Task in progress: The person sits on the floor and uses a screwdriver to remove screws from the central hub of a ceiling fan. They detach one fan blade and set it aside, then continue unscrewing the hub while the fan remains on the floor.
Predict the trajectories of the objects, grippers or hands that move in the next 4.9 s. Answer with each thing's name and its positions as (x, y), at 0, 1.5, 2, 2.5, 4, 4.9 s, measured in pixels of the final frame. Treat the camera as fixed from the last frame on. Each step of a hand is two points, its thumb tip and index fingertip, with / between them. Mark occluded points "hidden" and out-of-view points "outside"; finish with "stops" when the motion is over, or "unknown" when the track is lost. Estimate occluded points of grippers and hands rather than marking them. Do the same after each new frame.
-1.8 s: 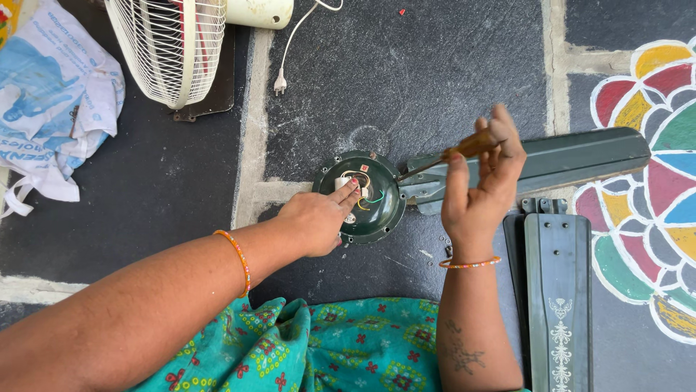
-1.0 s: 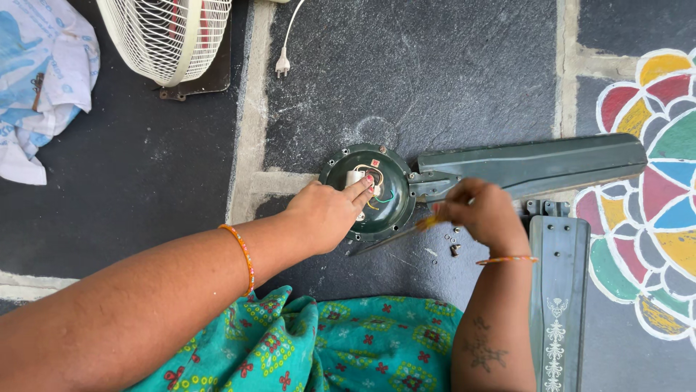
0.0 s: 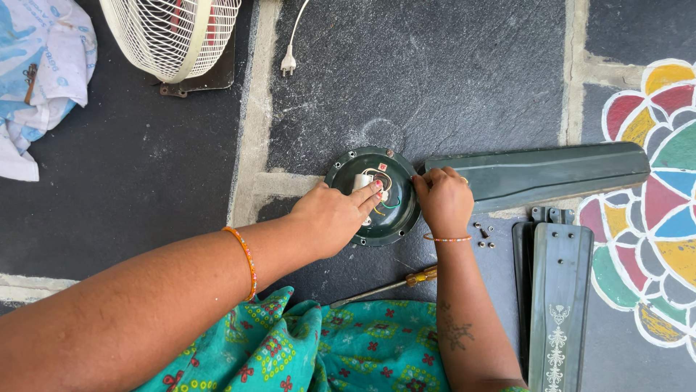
dark green ceiling fan blade: (535, 175) (535, 175) (535, 175) (535, 175) (537, 175) (589, 246)
right hand: (416, 177)/(426, 183) (478, 237)/(477, 231) (432, 187)/(435, 180) (421, 178)/(425, 178) (513, 196)/(537, 202) (562, 205)/(560, 198)

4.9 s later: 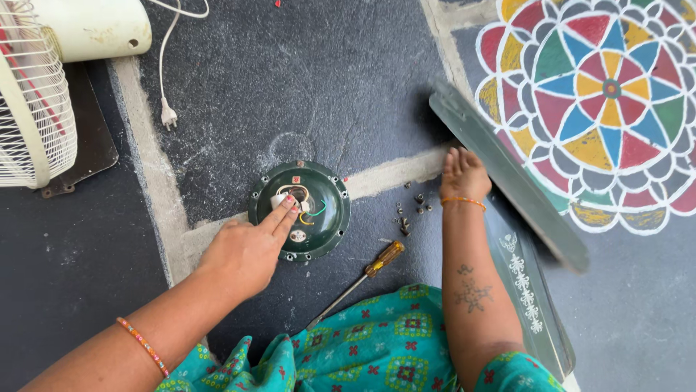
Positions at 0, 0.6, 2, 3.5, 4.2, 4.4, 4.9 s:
yellow-handled screwdriver: (364, 277) (364, 277) (364, 277) (420, 294) (488, 382) outside (463, 353)
left hand: (262, 250)/(288, 207) (253, 241)/(279, 198) (262, 241)/(288, 200) (221, 336)/(211, 273) outside outside outside
right hand: (471, 154)/(467, 147) (358, 193)/(348, 185) (378, 211)/(384, 208) (428, 299)/(441, 288) (439, 371)/(474, 336) outside/(470, 386) (430, 345)/(437, 326)

